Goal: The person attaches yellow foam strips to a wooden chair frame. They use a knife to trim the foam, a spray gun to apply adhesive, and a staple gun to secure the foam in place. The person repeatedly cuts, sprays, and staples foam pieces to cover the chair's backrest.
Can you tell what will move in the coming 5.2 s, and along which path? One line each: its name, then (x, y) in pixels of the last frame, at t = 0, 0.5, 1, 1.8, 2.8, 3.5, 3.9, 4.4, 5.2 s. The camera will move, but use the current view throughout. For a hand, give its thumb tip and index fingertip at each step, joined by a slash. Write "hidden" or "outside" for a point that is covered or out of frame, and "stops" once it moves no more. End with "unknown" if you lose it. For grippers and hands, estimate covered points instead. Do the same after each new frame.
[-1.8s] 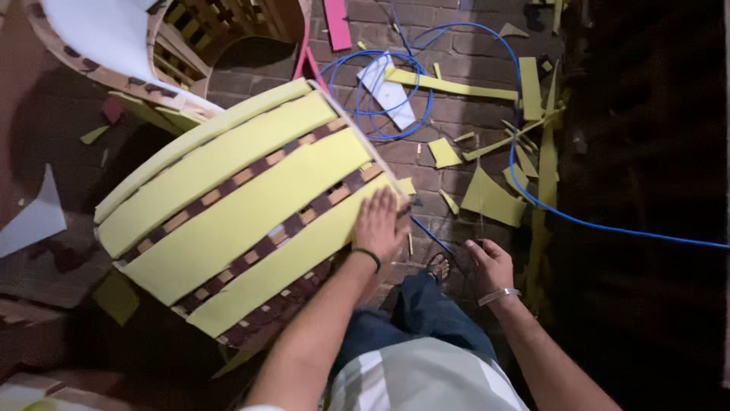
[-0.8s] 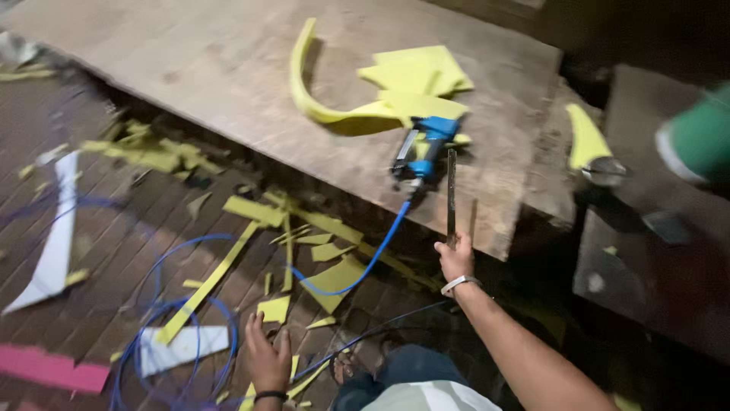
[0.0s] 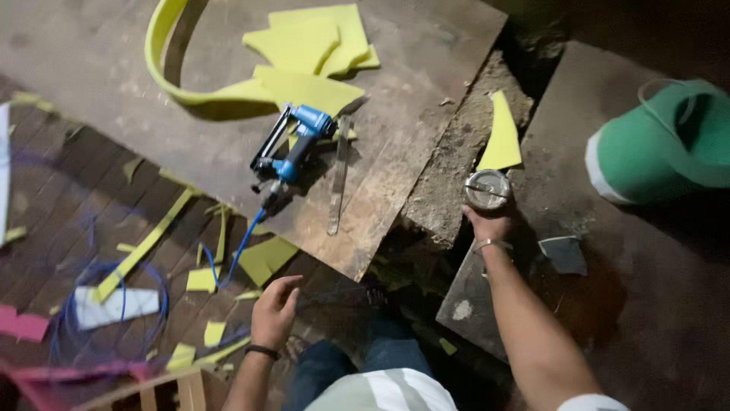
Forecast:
adhesive spray gun with metal cup: (488, 194) (529, 232) outside outside outside outside outside outside outside
blue spray gun air hose: (369, 312) (441, 320) outside outside outside outside outside outside outside
left hand: (296, 291)/(296, 279) (293, 371)/(293, 360) outside outside outside outside outside outside outside
right hand: (461, 203)/(494, 190) (460, 238)/(477, 198) outside outside outside outside outside outside outside

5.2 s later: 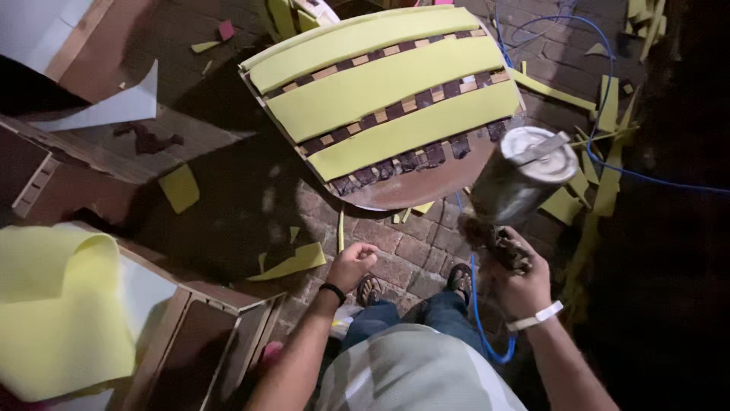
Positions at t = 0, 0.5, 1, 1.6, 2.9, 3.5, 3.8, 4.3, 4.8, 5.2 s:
adhesive spray gun with metal cup: (517, 185) (589, 190) (649, 189) outside (541, 154) outside outside outside outside outside
blue spray gun air hose: (481, 333) (505, 344) (522, 345) (537, 322) (516, 314) (560, 316) (604, 314) (620, 332) (601, 232) hidden
left hand: (373, 258)/(373, 251) (394, 259)/(393, 252) (406, 254)/(406, 247) (420, 247)/(417, 240) (370, 257)/(368, 251) (443, 233)/(442, 226) (520, 236)/(515, 230) (564, 221)/(556, 215) (578, 209)/(569, 201) (608, 196)/(603, 187)
right hand: (484, 257)/(493, 232) (519, 266)/(531, 238) (550, 262)/(569, 234) (594, 243)/(615, 220) (529, 243)/(523, 210) (659, 260)/(675, 238) outside outside outside outside

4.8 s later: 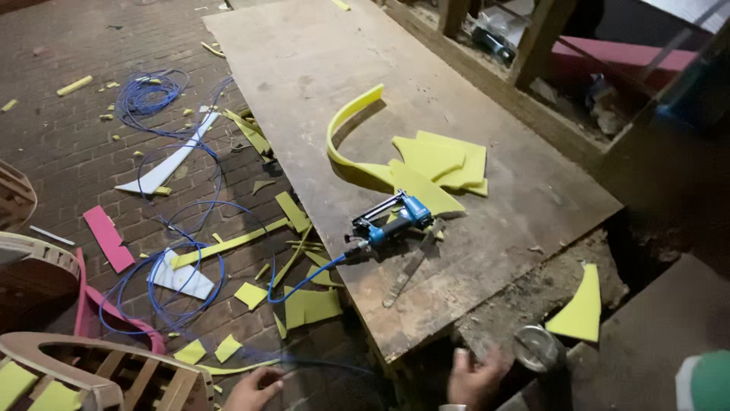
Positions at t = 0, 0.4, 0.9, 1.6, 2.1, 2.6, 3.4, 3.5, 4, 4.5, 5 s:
left hand: (286, 382)/(284, 373) (289, 355)/(289, 344) (256, 343)/(258, 337) (199, 368)/(200, 364) (128, 349)/(129, 342) outside outside outside outside outside outside
right hand: (460, 349)/(487, 341) (400, 322)/(417, 307) (332, 304)/(340, 288) (260, 279)/(263, 270) (108, 330)/(107, 323) (37, 391)/(34, 392) outside outside outside (12, 327)/(2, 328) (47, 246)/(42, 242)

